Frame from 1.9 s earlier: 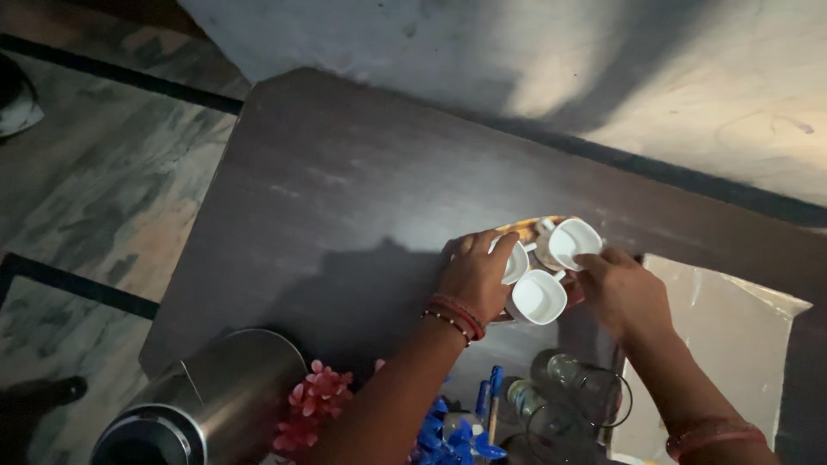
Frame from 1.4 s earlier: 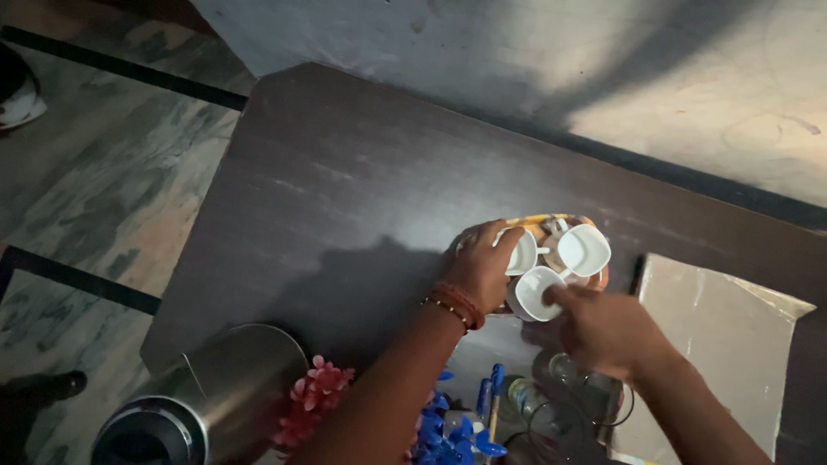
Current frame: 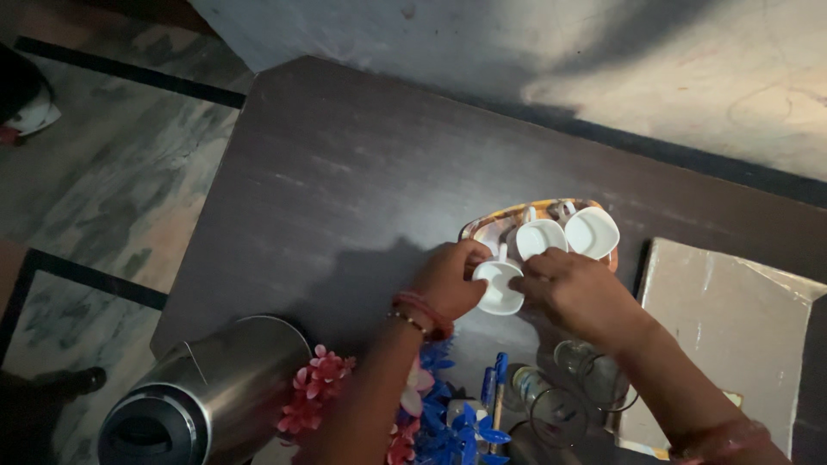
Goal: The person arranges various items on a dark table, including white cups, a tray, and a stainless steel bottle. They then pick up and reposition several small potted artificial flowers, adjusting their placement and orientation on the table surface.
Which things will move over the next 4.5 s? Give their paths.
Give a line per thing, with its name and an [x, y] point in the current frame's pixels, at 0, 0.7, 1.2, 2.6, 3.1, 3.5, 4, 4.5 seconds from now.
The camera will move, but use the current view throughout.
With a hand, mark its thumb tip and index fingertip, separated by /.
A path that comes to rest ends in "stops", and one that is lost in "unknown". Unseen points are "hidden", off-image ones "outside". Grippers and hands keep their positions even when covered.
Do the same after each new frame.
white cup: [498, 287] [505, 265] [506, 259] [546, 330] [538, 303] [554, 299] [588, 299] [600, 297]
white cup: [540, 240] [540, 240] [540, 240] [634, 237] [532, 223] [597, 243] stops
white cup: [592, 232] [594, 238] [596, 260] hidden [574, 235] [574, 235] [636, 280] [631, 276]
brown leaf-patterned tray: [538, 251] [538, 251] [538, 251] [538, 251] [441, 273] [439, 287] stops
left hand: [487, 280]/[488, 255] [484, 267]/[478, 246] [490, 259]/[483, 237] [523, 315]/[533, 301] [512, 298]/[510, 281] [532, 301]/[526, 279] [563, 303]/[554, 267] [584, 300]/[576, 263]
right hand: [529, 303]/[512, 284] [582, 272]/[589, 250] [572, 287]/[579, 260] [630, 267]/[632, 271] [538, 256]/[541, 250] [598, 273]/[594, 260] [663, 306]/[655, 253] [615, 310]/[622, 291]

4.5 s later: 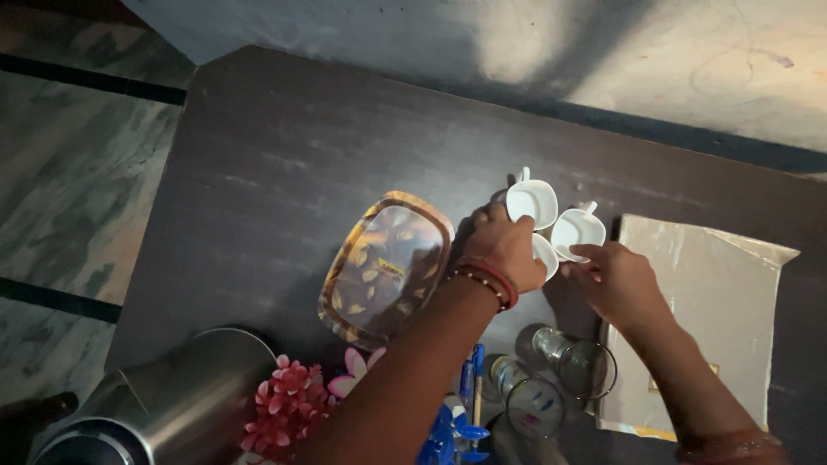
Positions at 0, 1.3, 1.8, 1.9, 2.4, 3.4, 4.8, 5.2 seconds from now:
white cup: [541, 258] [515, 251] [515, 251] [515, 251] [515, 251] [515, 251] [511, 251] [515, 239]
white cup: [531, 204] [531, 204] [531, 204] [531, 204] [531, 204] [531, 204] [531, 204] [528, 182]
white cup: [578, 235] [561, 221] [561, 221] [561, 221] [561, 221] [561, 221] [568, 242] [568, 228]
brown leaf-patterned tray: [386, 269] [410, 246] [434, 257] [430, 266] stops
drinking glass with yellow base: [525, 395] [525, 395] [525, 395] [525, 395] [525, 410] [523, 320] [586, 373] [586, 373]
drinking glass with red stripe: [575, 360] [575, 360] [575, 360] [575, 360] [574, 386] [579, 323] [647, 369] [647, 369]
left hand: [533, 264]/[523, 229] [404, 256]/[357, 221] [429, 262]/[389, 220] [449, 277]/[422, 233] outside/[529, 368] [513, 350]/[521, 277] [487, 214]/[475, 202] [524, 165]/[497, 192]
right hand: [566, 271]/[573, 252] [546, 278]/[559, 275] [602, 348]/[574, 317] [607, 393]/[563, 323] [578, 418]/[549, 341] [560, 363]/[587, 271] [616, 268]/[594, 239] [587, 249]/[587, 235]

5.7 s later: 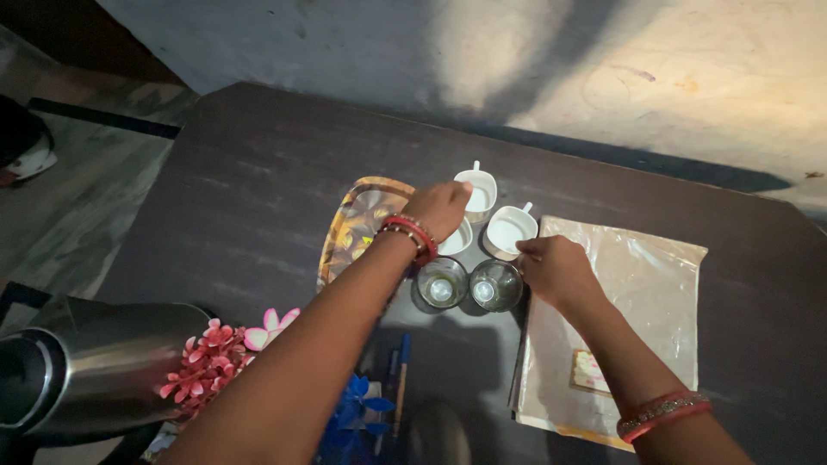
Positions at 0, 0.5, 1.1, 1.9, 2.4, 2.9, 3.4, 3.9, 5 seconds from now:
white cup: [455, 236] [456, 238] [446, 238] [442, 241] [439, 241] [436, 242] stops
white cup: [476, 191] [484, 197] [484, 197] [484, 197] [489, 200] [495, 208] [480, 211] stops
white cup: [510, 231] [518, 238] [529, 241] [537, 246] [532, 248] [538, 241] [527, 248] stops
drinking glass with yellow base: [441, 283] [441, 283] [441, 283] [441, 283] [441, 283] [441, 283] [471, 288] [475, 284] [454, 308]
drinking glass with red stripe: [495, 285] [495, 285] [495, 285] [495, 285] [495, 285] [495, 285] [514, 289] [520, 288] [516, 300]
stainless steel bottle: [438, 437] [438, 437] [438, 437] [438, 437] [438, 437] [438, 437] [438, 437] [438, 437] outside
left hand: [470, 185]/[465, 198] [435, 238]/[431, 234] [422, 236]/[420, 226] [419, 234]/[420, 227] [467, 228]/[481, 216] [475, 226]/[484, 208] [455, 328]/[476, 260] [464, 300]/[477, 251] outside/[470, 428]
right hand: [523, 259]/[520, 249] [531, 262]/[527, 256] [542, 268]/[545, 254] [547, 272]/[556, 259] [558, 264]/[548, 253] [558, 275]/[549, 245] [506, 329]/[522, 252] [513, 319]/[527, 252] outside/[461, 433]

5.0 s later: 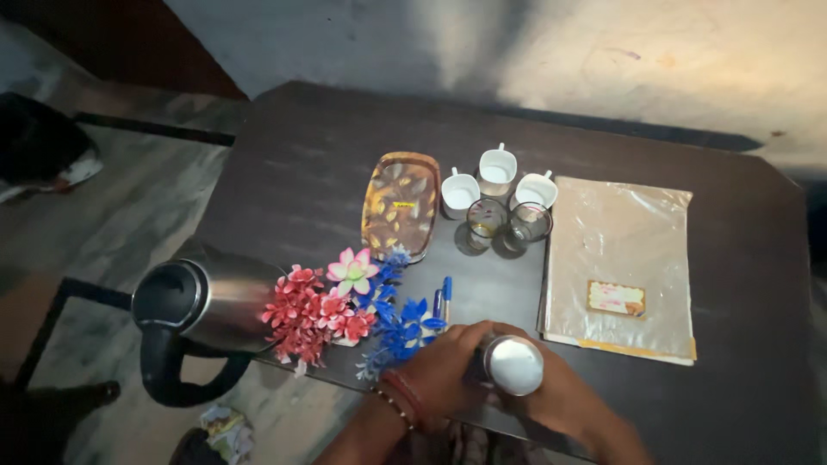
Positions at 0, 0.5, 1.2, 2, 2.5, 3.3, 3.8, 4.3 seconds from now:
stainless steel bottle: [507, 362] [522, 383] [559, 376] [635, 288] [640, 163] [630, 154] [637, 144] [649, 128]
left hand: [489, 399]/[494, 323] [497, 435]/[514, 372] [434, 383]/[472, 351] [477, 332]/[517, 308] [538, 198]/[557, 183] [528, 166]/[545, 156] [511, 169]/[528, 160] [397, 170]/[407, 159]
right hand: [494, 400]/[487, 330] [490, 421]/[512, 361] [517, 420]/[558, 377] [597, 311]/[632, 284] [615, 164]/[655, 148] [607, 142]/[636, 126] [610, 138]/[635, 113] [650, 139]/[691, 107]

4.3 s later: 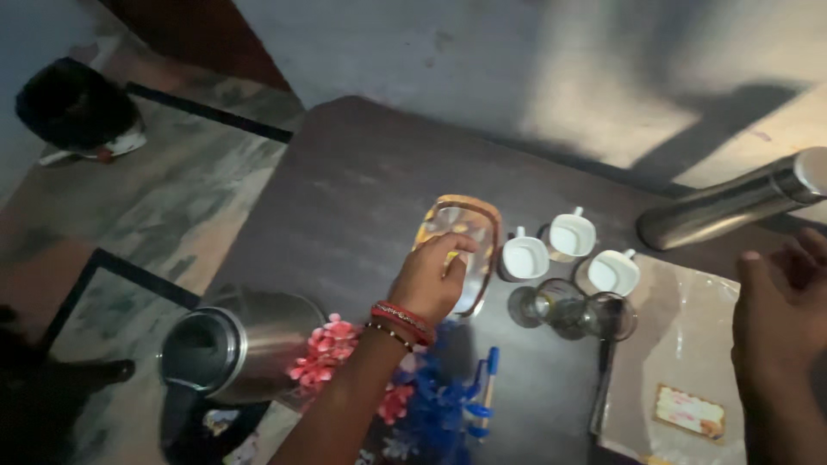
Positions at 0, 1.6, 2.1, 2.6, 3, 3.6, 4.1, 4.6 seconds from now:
tan pen with blue cap: [488, 385] [464, 425] [491, 451] outside outside outside outside outside
clear pen with blue cap: [476, 382] [458, 415] hidden hidden hidden outside outside outside
left hand: [460, 257]/[472, 245] [454, 385]/[458, 368] unknown
right hand: [744, 265]/[800, 240] [479, 401]/[472, 379] [486, 407]/[478, 382] [527, 373]/[519, 330] [516, 427]/[514, 400] [628, 422]/[642, 400] [660, 417]/[676, 398] [716, 420]/[742, 412]

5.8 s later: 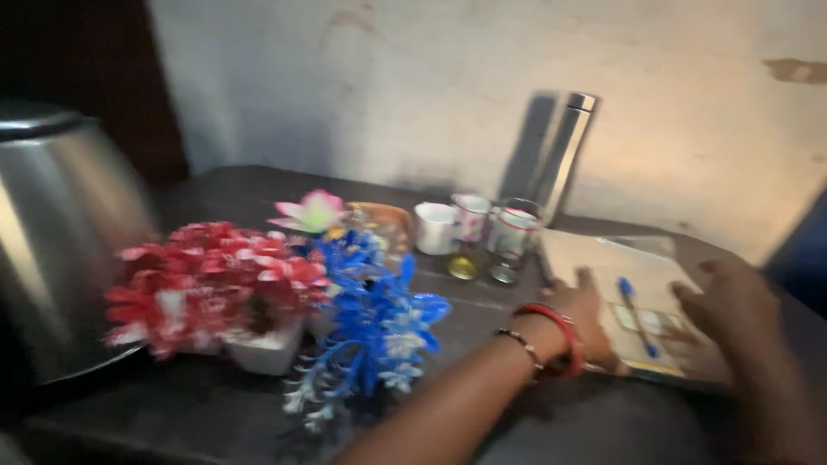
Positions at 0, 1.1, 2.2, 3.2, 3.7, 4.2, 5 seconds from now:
potted blue and white artificial flowers: [384, 329] [353, 321] [565, 256] [702, 212] [704, 219] [686, 229] [685, 228]
left hand: [619, 375]/[573, 265] [564, 205]/[542, 184] [529, 181]/[530, 175] [651, 236]/[651, 229] [652, 229]/[665, 220] [638, 235]/[646, 225] [637, 261]/[636, 258]
right hand: [669, 287]/[703, 271] [430, 366]/[414, 309] [580, 290]/[583, 235] [706, 240]/[706, 209] [711, 245]/[716, 219] [692, 250]/[700, 232] [674, 258]/[688, 265]

